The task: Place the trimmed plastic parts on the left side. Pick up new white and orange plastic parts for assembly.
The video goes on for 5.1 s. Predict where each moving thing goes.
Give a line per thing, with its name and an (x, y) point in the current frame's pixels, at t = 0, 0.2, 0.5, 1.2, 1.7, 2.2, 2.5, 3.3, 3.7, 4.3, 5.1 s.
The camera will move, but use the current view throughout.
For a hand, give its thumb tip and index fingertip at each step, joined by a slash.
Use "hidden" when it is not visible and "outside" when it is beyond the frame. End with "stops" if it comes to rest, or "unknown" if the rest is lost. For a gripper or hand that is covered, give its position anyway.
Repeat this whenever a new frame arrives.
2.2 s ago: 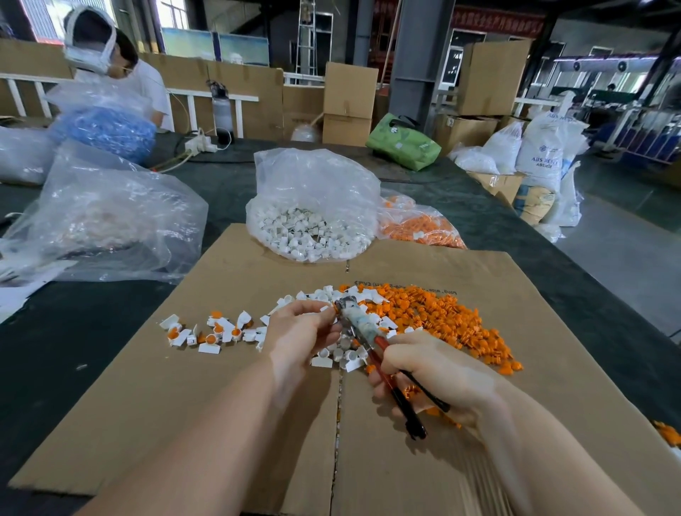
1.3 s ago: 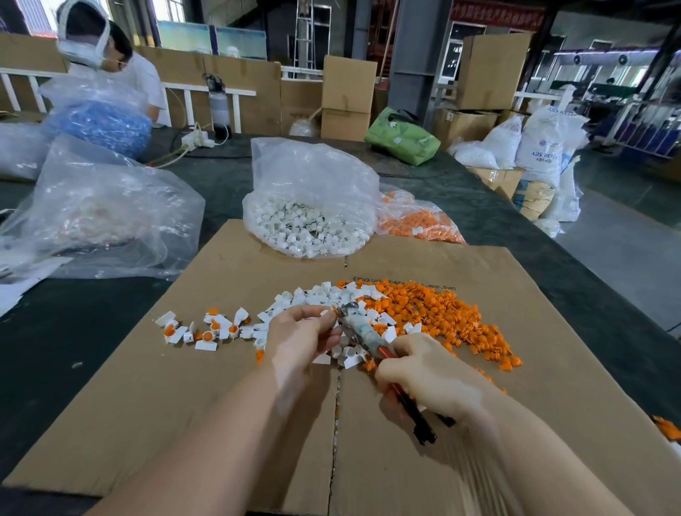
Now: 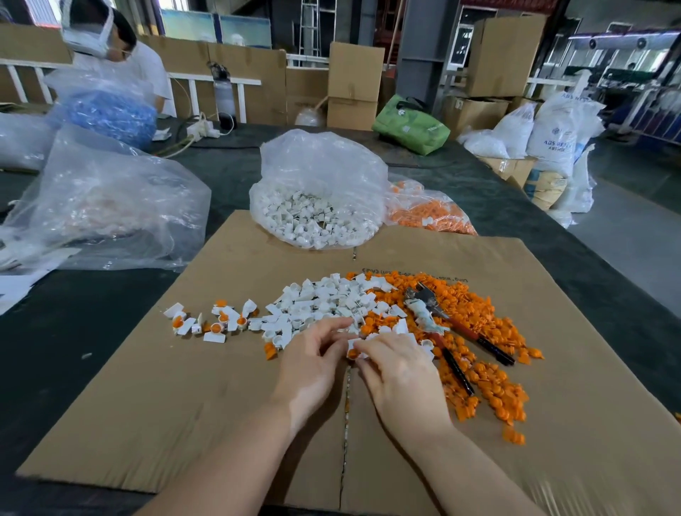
assembled white and orange plastic part: (352, 350) (350, 349) (350, 352) (351, 354) (277, 310) (242, 316) hidden hidden hidden hidden hidden
small white plastic housing: hidden hidden hidden hidden hidden hidden hidden (344, 333) (354, 343) stops
left hand: (345, 340)/(357, 317) (357, 365)/(365, 330) (363, 361)/(362, 336) (360, 366)/(363, 342) (284, 312)/(289, 307) (246, 315)/(247, 295) (322, 331)/(322, 326) (348, 332)/(354, 330) (361, 348)/(355, 337) (351, 348)/(354, 337) (348, 347)/(354, 336)
right hand: (365, 363)/(359, 351) (361, 358)/(357, 356) (366, 364)/(360, 352) (359, 363)/(364, 364) (363, 350)/(364, 355) (380, 361)/(376, 356) (380, 372)/(386, 358) (374, 352)/(381, 352) (373, 353)/(376, 345) (364, 348)/(373, 356) (356, 360)/(361, 335)

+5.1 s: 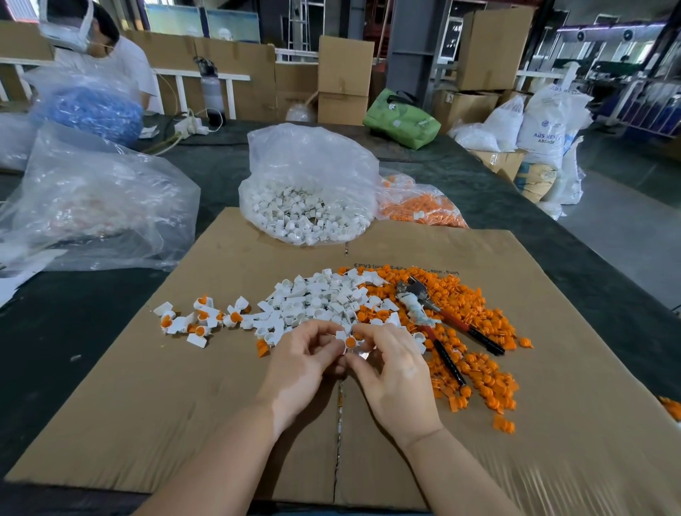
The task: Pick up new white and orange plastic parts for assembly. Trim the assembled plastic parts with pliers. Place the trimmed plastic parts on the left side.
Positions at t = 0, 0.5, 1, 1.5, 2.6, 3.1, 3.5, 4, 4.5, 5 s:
pliers with red and black handles: (434, 321) (434, 321) (434, 321) (434, 321) (378, 327) (386, 330) (392, 337) (391, 336) (423, 320) (433, 317)
small white plastic housing: (345, 338) (343, 339) (343, 335) (343, 329) (328, 295) (334, 292) (340, 301) (340, 302) (337, 321) (343, 331)
small orange plastic cap: (351, 343) (351, 343) (352, 339) (350, 332) (334, 296) (340, 294) (345, 303) (345, 304) (341, 327) (345, 340)
left hand: (341, 342)/(347, 331) (343, 343)/(349, 331) (348, 339)/(344, 328) (346, 330)/(344, 321) (327, 301)/(324, 296) (333, 300)/(329, 294) (340, 308)/(335, 301) (339, 308)/(336, 304) (336, 322)/(336, 311) (334, 325)/(343, 304)
right hand: (349, 354)/(353, 329) (353, 349)/(348, 330) (357, 350)/(363, 324) (422, 330)/(443, 318) (378, 335)/(376, 353) (371, 334)/(386, 338) (383, 341)/(393, 345) (380, 341)/(392, 344) (399, 324)/(425, 307) (397, 327)/(406, 303)

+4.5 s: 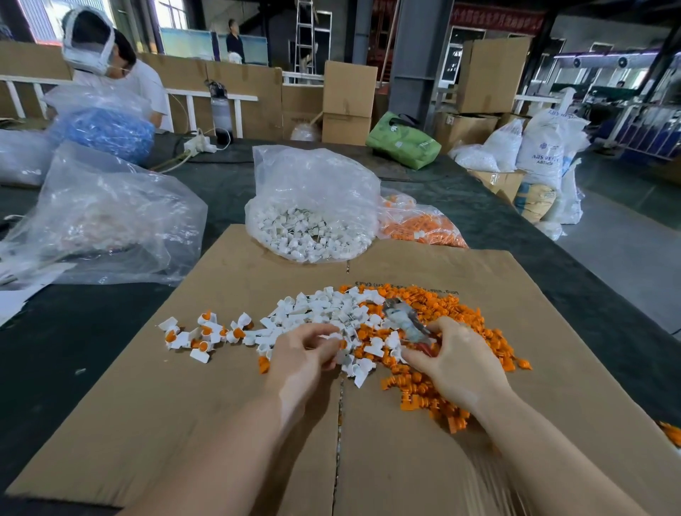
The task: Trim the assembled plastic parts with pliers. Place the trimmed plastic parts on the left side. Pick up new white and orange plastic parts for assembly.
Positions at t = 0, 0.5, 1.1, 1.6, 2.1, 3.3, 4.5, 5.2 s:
small white plastic housing: (337, 339) (344, 350) (345, 359) (344, 356) (344, 355) hidden hidden hidden
small orange plastic cap: (342, 345) (345, 358) (346, 367) (347, 363) (347, 364) hidden hidden hidden
left hand: (336, 340)/(337, 330) (334, 343)/(343, 323) (357, 370)/(359, 346) (358, 370)/(355, 348) (358, 371)/(354, 350) (355, 365)/(362, 355) (353, 367)/(348, 361) (349, 366)/(346, 366)
right hand: (399, 344)/(424, 326) (397, 346)/(406, 323) (363, 365)/(359, 362) (359, 367)/(355, 363) (360, 364)/(352, 365) (381, 385)/(382, 374) (376, 382)/(367, 365) (379, 383)/(384, 370)

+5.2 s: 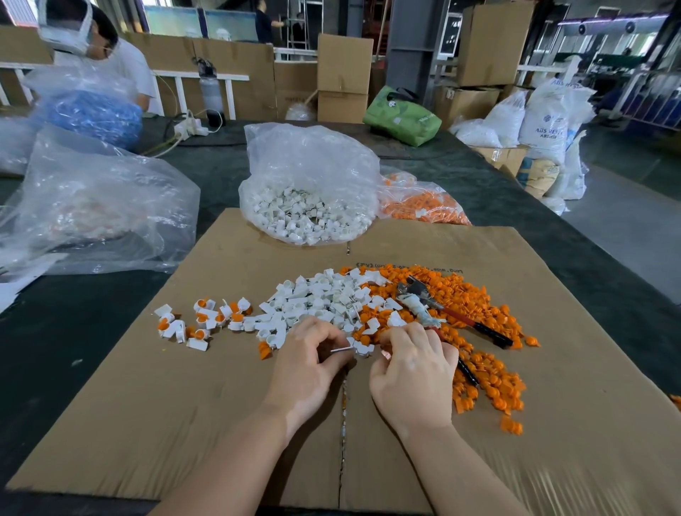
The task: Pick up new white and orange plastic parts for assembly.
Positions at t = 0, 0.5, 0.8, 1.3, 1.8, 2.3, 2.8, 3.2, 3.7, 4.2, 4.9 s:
pliers with red and black handles: (439, 322) (439, 322) (439, 322) (439, 322) (439, 322) (439, 322) (439, 322) (439, 322) (439, 322) (439, 322) (429, 312)
small white plastic housing: (343, 348) (344, 342) (345, 341) (347, 339) (349, 339) (351, 343) (351, 345) (349, 339) (347, 339) (348, 333) (347, 316)
small orange plastic cap: hidden hidden hidden (360, 337) (356, 344) (357, 348) (358, 351) (355, 344) (354, 344) (355, 340) (353, 316)
left hand: (352, 349)/(349, 349) (351, 339)/(349, 345) (352, 341)/(349, 344) (348, 338)/(346, 341) (348, 342)/(350, 340) (355, 343)/(357, 348) (352, 349)/(352, 351) (345, 339)/(351, 339) (347, 341)/(350, 339) (352, 336)/(346, 336) (349, 312)/(346, 315)
right hand: (383, 365)/(388, 352) (374, 362)/(376, 354) (383, 361)/(371, 339) (371, 346)/(364, 339) (359, 354)/(362, 346) (358, 356)/(360, 351) (360, 355)/(371, 369) (348, 353)/(361, 350) (357, 352)/(352, 332) (378, 337)/(386, 310) (419, 303)/(438, 301)

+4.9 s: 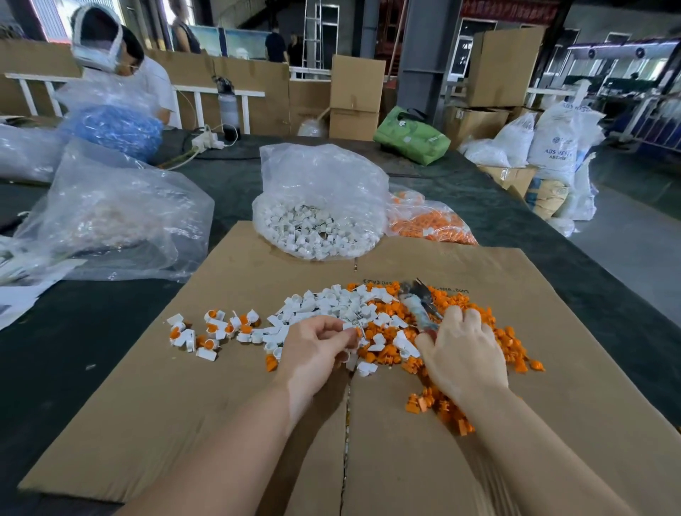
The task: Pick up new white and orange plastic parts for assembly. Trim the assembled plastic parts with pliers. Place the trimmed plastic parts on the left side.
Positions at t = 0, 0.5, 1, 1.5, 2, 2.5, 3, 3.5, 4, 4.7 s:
pliers with red and black handles: (434, 332) (380, 344) (383, 349) (410, 341) (435, 344) (440, 352) stops
small white plastic housing: (353, 332) (337, 305) (337, 311) (336, 327) (351, 345) (357, 350) (355, 360) (357, 355) (357, 348) (324, 335)
small orange plastic cap: (359, 333) (342, 307) (342, 313) (341, 329) (354, 352) (356, 358) (358, 367) (359, 364) (357, 355) (329, 330)
left hand: (355, 329)/(351, 332) (337, 309)/(335, 313) (336, 316)/(335, 321) (339, 328)/(335, 334) (347, 339)/(353, 327) (347, 341)/(356, 333) (354, 356)/(364, 347) (355, 349)/(362, 347) (360, 359)/(362, 334) (331, 336)/(340, 326)
right hand: (424, 322)/(443, 321) (378, 345)/(382, 366) (361, 340)/(386, 358) (386, 333)/(409, 343) (407, 339)/(438, 322) (385, 360)/(375, 342) (368, 369)/(362, 365) (369, 376)/(358, 363) (375, 362)/(370, 352) (372, 358)/(368, 353)

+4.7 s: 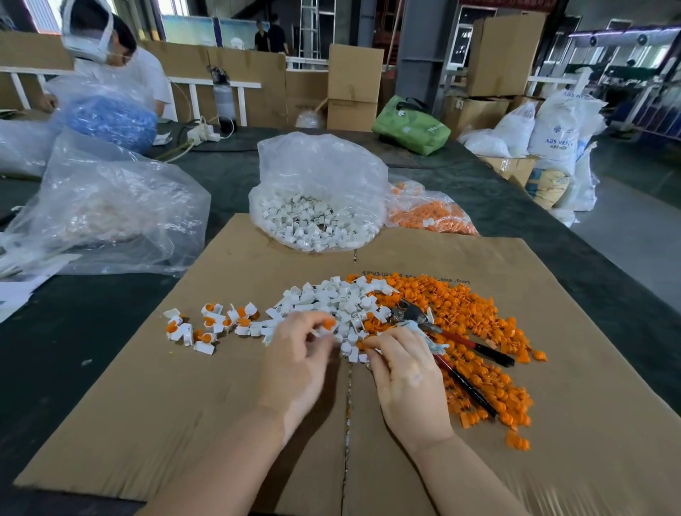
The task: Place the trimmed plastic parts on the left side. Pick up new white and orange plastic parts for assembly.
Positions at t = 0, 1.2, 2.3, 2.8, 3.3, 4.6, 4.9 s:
small orange plastic cap: hidden hidden hidden hidden (366, 340) (358, 351) (357, 351)
left hand: (331, 328)/(340, 318) (361, 350)/(354, 340) (347, 338)/(351, 326) (351, 337)/(353, 334) (354, 340)/(352, 345) (346, 340)/(356, 340) (349, 341)/(358, 342)
right hand: (372, 350)/(368, 345) (397, 373)/(396, 349) (396, 373)/(393, 357) (393, 358)/(393, 340) (377, 349)/(379, 348) (359, 358)/(367, 345) (361, 358)/(356, 339)

